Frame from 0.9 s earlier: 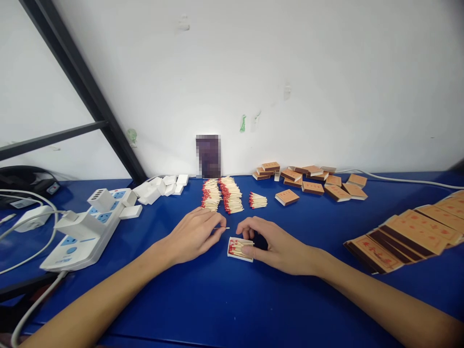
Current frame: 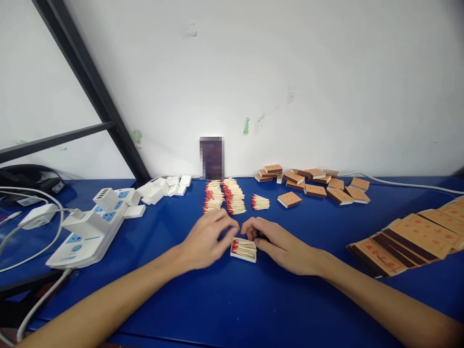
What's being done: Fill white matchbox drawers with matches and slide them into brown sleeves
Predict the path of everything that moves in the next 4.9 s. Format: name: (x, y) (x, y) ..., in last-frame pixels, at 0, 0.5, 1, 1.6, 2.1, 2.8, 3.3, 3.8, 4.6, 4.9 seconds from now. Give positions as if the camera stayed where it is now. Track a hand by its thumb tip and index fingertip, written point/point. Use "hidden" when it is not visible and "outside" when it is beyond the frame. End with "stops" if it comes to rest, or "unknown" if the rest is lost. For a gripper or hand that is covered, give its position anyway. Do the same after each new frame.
red-tipped match: hidden (217, 220) (217, 214) (244, 245) hidden hidden hidden hidden hidden hidden
left hand: (235, 229)/(236, 232) (213, 220)/(211, 224) (217, 218)/(218, 216) (245, 245)/(244, 244) (213, 222)/(212, 220) (239, 240)/(238, 241) (219, 222)/(217, 225) (221, 223)/(220, 222) (210, 215)/(206, 220) (214, 215)/(209, 217)
right hand: (257, 238)/(250, 242) (256, 225)/(251, 227) (268, 215)/(261, 213) (265, 212)/(266, 218) (262, 228)/(262, 233) (263, 218)/(264, 223) (260, 224)/(258, 227) (266, 213)/(261, 210) (258, 223)/(258, 230) (252, 222)/(246, 224)

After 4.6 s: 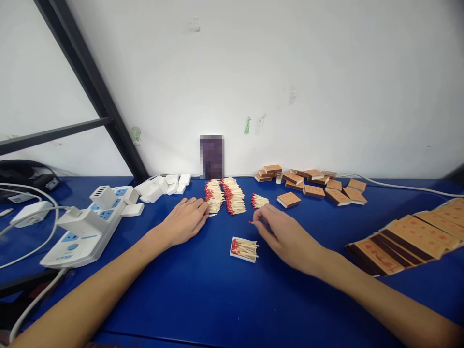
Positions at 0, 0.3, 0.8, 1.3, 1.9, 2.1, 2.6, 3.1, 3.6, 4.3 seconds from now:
red-tipped match: hidden hidden hidden (211, 215) (232, 227) (244, 240) hidden hidden hidden hidden
red-tipped match: hidden hidden hidden (244, 223) (246, 232) (249, 232) hidden hidden hidden hidden
left hand: (209, 214)/(205, 218) (213, 213)/(208, 216) (228, 223)/(227, 224) (211, 216)/(205, 216) (226, 227)/(222, 231) (242, 242)/(238, 245) (240, 260)/(235, 243) (240, 257)/(237, 243) stops
right hand: (257, 222)/(257, 229) (251, 221)/(246, 223) (247, 214)/(243, 216) (251, 221)/(253, 228) (253, 230)/(243, 230) (254, 229)/(256, 236) (250, 244)/(252, 248) (246, 248)/(246, 248) (247, 242)/(249, 246) (249, 234)/(250, 243)

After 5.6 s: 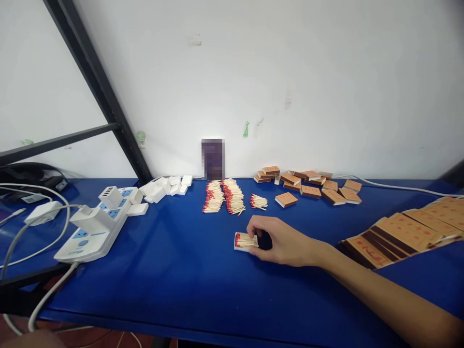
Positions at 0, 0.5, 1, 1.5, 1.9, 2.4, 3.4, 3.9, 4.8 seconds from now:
red-tipped match: hidden hidden hidden hidden hidden hidden (246, 219) (248, 223) (254, 231)
red-tipped match: hidden hidden hidden hidden hidden hidden hidden (231, 225) (248, 225)
right hand: (254, 249)/(256, 241) (255, 251)/(266, 244) (253, 251)/(259, 246) (248, 254)/(256, 239) (254, 251)/(257, 241) (249, 236)/(253, 235) (249, 217)/(250, 221) (252, 224)/(252, 225) (259, 228)/(262, 231)

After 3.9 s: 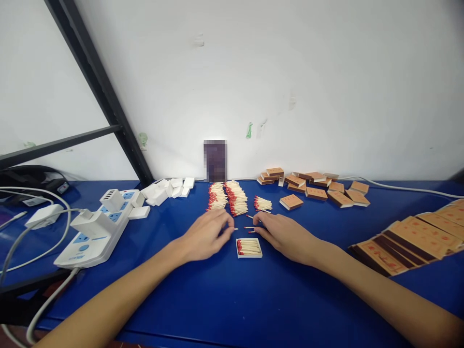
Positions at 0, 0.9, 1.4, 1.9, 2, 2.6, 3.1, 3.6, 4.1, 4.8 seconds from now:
red-tipped match: (252, 227) (258, 235) hidden hidden hidden hidden hidden hidden hidden hidden
red-tipped match: (234, 229) (252, 229) (248, 229) hidden hidden hidden hidden hidden hidden hidden
red-tipped match: (251, 217) (251, 217) (251, 217) (253, 219) (253, 221) (246, 241) hidden hidden hidden hidden
left hand: (233, 229)/(231, 232) (246, 229)/(246, 232) (241, 230)/(238, 234) (237, 217)/(234, 218) (239, 218)/(236, 218) (236, 217)/(235, 218) (239, 231)/(241, 226) (243, 242)/(241, 242) (244, 242)/(240, 244) (248, 244)/(241, 246)
right hand: (257, 228)/(256, 229) (264, 232)/(266, 236) (261, 227)/(265, 230) (263, 219)/(264, 224) (263, 223)/(265, 229) (258, 238)/(258, 241) (261, 235)/(256, 236) (259, 255)/(254, 244) (257, 238)/(259, 243) (272, 211)/(273, 216)

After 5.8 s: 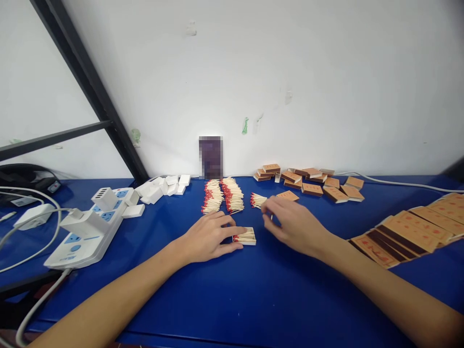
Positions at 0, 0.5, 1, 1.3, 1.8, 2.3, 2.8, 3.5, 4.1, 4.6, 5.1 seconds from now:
brown matchbox sleeve: (288, 196) (287, 199) (272, 210) (273, 209) (266, 234) (266, 233) (263, 234) (255, 243) (394, 254) (419, 230) hidden
left hand: (243, 246)/(247, 232) (243, 245)/(254, 231) (241, 245)/(255, 232) (240, 245)/(257, 235) (242, 243)/(244, 216) (243, 238)/(242, 221) (245, 243)/(245, 223) (245, 239)/(245, 229) (247, 231)/(247, 239) (188, 183)/(188, 181) (188, 190)/(192, 185)
right hand: (269, 215)/(265, 215) (295, 206)/(281, 195) (270, 217)/(264, 202) (271, 214)/(265, 200) (267, 244)/(247, 220) (264, 242)/(250, 222) (261, 242)/(249, 223) (249, 254)/(239, 240) (378, 258)/(369, 248) (329, 256)/(322, 246) (276, 169)/(270, 160)

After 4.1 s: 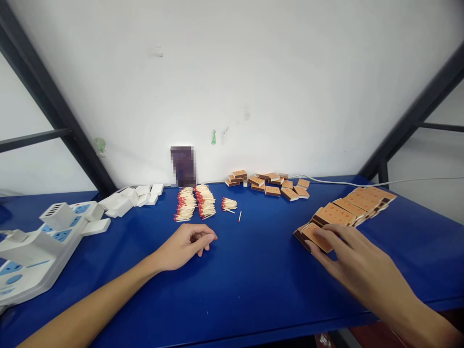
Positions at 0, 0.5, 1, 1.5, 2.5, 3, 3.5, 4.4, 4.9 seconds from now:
brown matchbox sleeve: (319, 238) (331, 218) hidden hidden hidden hidden hidden hidden hidden
white matchbox drawer: hidden hidden (155, 197) (189, 212) (209, 258) (209, 258) (209, 258) (208, 254) (207, 251)
brown matchbox sleeve: (240, 174) (240, 174) (240, 171) (235, 176) (240, 200) stops
red-tipped match: (240, 216) (240, 216) (240, 216) (240, 216) (219, 234) (206, 257) (206, 257) hidden hidden
red-tipped match: hidden hidden hidden hidden hidden (217, 246) (205, 248) (205, 248) hidden
left hand: (215, 235)/(217, 243) (159, 194)/(160, 192) (160, 201)/(165, 195) (184, 208)/(188, 200) (201, 228)/(204, 224) (208, 249)/(206, 252) (184, 223)/(183, 227) (178, 223)/(175, 227) (200, 253)/(200, 254)
right hand: (314, 243)/(310, 237) (280, 247)/(275, 240) (243, 177)/(238, 169) (237, 180)/(234, 178) (225, 235)/(227, 240) (225, 230)/(225, 234) (232, 219)/(234, 219) (215, 264)/(204, 241) (218, 260)/(218, 250)

